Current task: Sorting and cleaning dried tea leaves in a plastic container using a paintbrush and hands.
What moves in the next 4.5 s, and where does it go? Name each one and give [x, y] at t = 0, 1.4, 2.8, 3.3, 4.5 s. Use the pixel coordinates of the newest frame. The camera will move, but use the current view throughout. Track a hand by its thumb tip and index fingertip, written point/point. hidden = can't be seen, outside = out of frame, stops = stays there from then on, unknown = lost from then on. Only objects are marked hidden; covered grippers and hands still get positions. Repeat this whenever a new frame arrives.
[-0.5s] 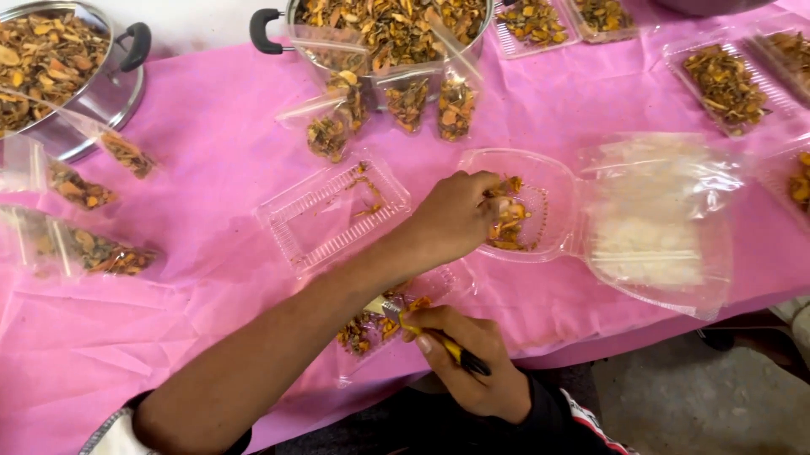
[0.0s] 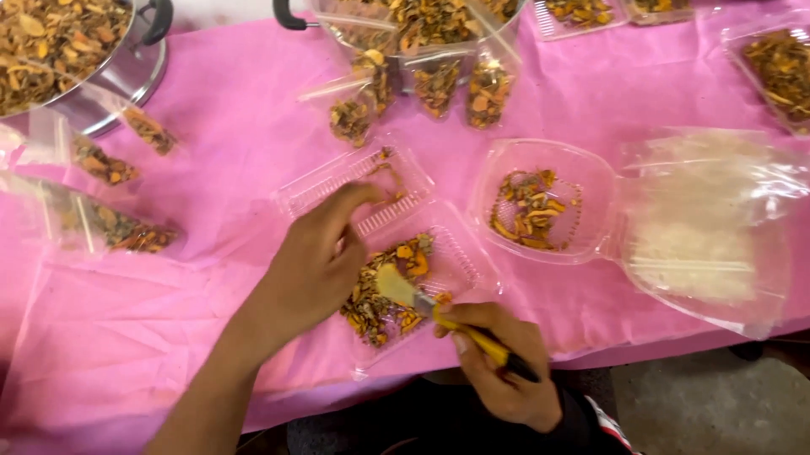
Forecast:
yellow and black paintbrush: [456, 322] [452, 293] [462, 333] [425, 340] [423, 346]
small bunch of dried tea leaves: hidden hidden [357, 290] [351, 289] [332, 260]
left hand: [358, 243]/[390, 204] [337, 330]/[379, 307] [341, 296]/[376, 275] [347, 300]/[357, 298] [323, 268]/[335, 273]
right hand: [460, 339]/[450, 314] [449, 306]/[435, 285] [467, 349]/[444, 327] [442, 356]/[423, 335] [434, 352]/[417, 329]

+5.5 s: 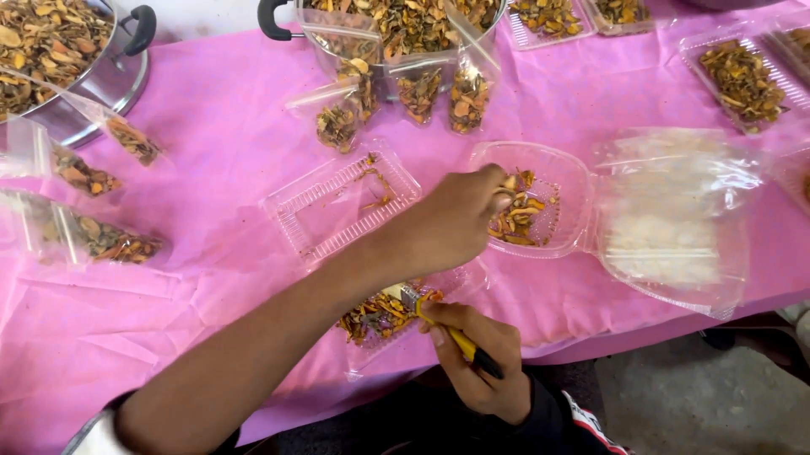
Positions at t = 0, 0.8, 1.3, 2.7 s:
yellow and black paintbrush: [449, 331] [499, 296] [420, 286] [448, 300]
left hand: [484, 206]/[499, 206] [330, 297]/[341, 278] [326, 307]/[336, 292] [324, 339]/[355, 322]
right hand: [439, 332]/[429, 307] [486, 304]/[476, 287] [412, 308]/[402, 286] [448, 314]/[433, 296]

